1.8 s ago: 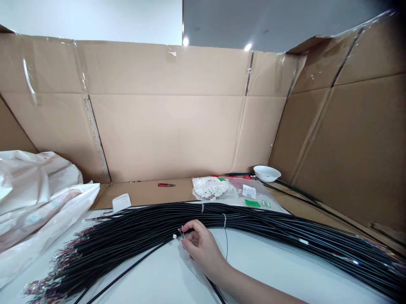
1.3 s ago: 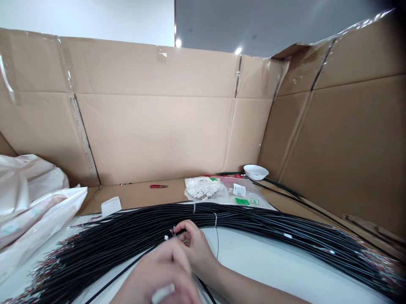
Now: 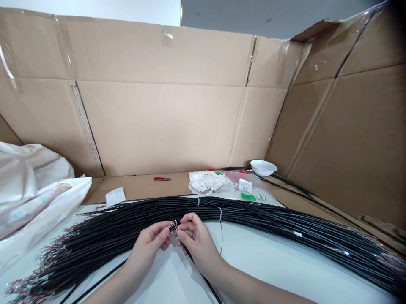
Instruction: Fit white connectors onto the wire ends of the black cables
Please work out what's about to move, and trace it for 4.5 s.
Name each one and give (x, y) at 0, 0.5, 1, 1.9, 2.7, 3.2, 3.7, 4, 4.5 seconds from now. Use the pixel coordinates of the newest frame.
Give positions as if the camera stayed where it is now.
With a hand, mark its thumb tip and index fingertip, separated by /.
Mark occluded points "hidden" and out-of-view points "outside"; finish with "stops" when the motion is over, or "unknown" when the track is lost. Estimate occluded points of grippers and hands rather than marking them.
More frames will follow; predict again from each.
black cable with colored wire ends: (204, 279) (209, 287) (210, 290) (208, 290) (207, 286) (207, 285) (209, 289) (208, 288) (206, 284)
left hand: (172, 228)/(175, 225) (171, 228)/(174, 220) (173, 233)/(176, 230) (173, 232)/(172, 240) (174, 234)/(174, 235) (172, 234)/(171, 229) (171, 234)/(171, 221) (174, 235)/(175, 225) (172, 232)/(171, 241)
right hand: (177, 229)/(183, 225) (180, 228)/(184, 225) (180, 229)/(183, 229) (178, 234)/(175, 237) (177, 232)/(179, 235) (174, 234)/(172, 239) (176, 234)/(175, 243) (177, 229)/(178, 239) (178, 229)/(178, 227)

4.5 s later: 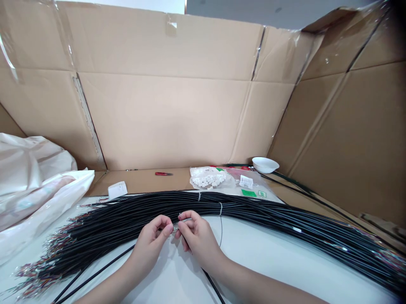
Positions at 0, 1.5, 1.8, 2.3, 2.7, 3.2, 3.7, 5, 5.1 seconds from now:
black cable with colored wire ends: (206, 274) (212, 276) (214, 278) (224, 297) (224, 299) (224, 297) (225, 298) (220, 296) (217, 291)
left hand: (173, 224)/(172, 233) (175, 226)/(177, 227) (175, 223)/(177, 230) (172, 221)/(167, 238) (174, 222)/(168, 239) (174, 224)/(167, 240) (173, 223)/(167, 241) (176, 225)/(172, 240) (176, 224)/(173, 237)
right hand: (179, 221)/(180, 220) (178, 224)/(178, 230) (178, 226)/(177, 231) (180, 230)/(177, 235) (181, 233)/(178, 239) (182, 234)/(178, 239) (182, 234)/(178, 239) (182, 233)/(177, 238) (181, 231)/(178, 235)

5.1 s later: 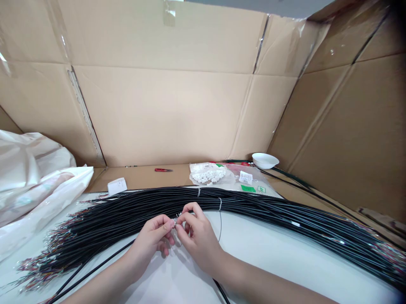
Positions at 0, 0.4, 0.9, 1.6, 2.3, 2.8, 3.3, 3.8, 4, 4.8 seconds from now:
black cable with colored wire ends: (216, 283) (217, 284) (211, 274) (208, 269) (213, 277) (215, 280) stops
left hand: (176, 219)/(172, 232) (177, 221)/(174, 230) (177, 221)/(175, 226) (176, 226)/(179, 220) (171, 227)/(175, 231) (172, 221)/(172, 233) (174, 222)/(172, 235) (173, 222)/(172, 233) (171, 218)/(170, 238) (177, 223)/(172, 237)

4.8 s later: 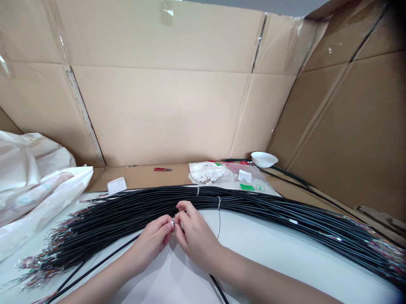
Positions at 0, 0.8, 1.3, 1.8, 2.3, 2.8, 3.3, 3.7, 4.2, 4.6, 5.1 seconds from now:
black cable with colored wire ends: (213, 278) (209, 272) (209, 271) (209, 272) (210, 272) (208, 269) (203, 268) (201, 270) (204, 276) stops
right hand: (179, 224)/(175, 226) (181, 227)/(180, 233) (181, 224)/(181, 231) (181, 223)/(179, 227) (181, 223)/(180, 227) (179, 221)/(177, 224) (178, 221)/(175, 225) (180, 222)/(177, 226) stops

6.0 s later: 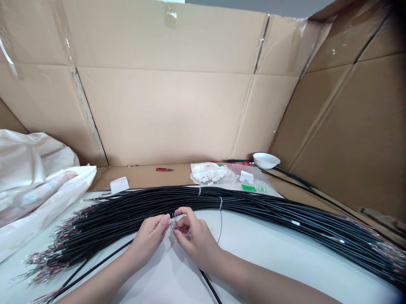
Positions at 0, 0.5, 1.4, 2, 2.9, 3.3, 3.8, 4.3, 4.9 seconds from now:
black cable with colored wire ends: (203, 274) (202, 275) (218, 269) (228, 281) (228, 281) (228, 280) (228, 280) (225, 277) (223, 280)
left hand: (169, 214)/(162, 234) (170, 213)/(159, 233) (169, 213)/(169, 226) (169, 215)/(174, 224) (170, 219)/(175, 229) (170, 220)/(174, 230) (170, 219)/(173, 230) (171, 221)/(175, 232) (174, 225)/(177, 233)
right hand: (178, 231)/(175, 215) (176, 232)/(173, 219) (179, 222)/(178, 212) (178, 218)/(176, 222) (180, 216)/(180, 226) (180, 216)/(180, 226) (180, 217)/(180, 227) (179, 216)/(180, 225) (181, 217)/(178, 223)

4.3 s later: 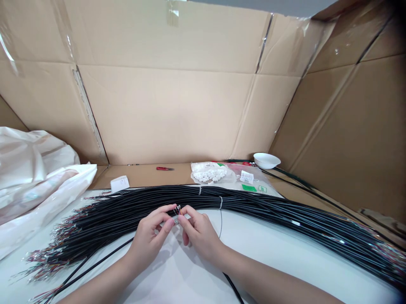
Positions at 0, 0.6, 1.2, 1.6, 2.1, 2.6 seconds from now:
black cable with colored wire ends: (226, 276) (223, 279) (216, 273) (203, 257) (202, 259) (201, 261)
right hand: (180, 215)/(180, 224) (182, 216)/(178, 222) (179, 215)/(180, 223) (179, 221)/(180, 227) (181, 228)/(182, 233) (182, 230)/(183, 233)

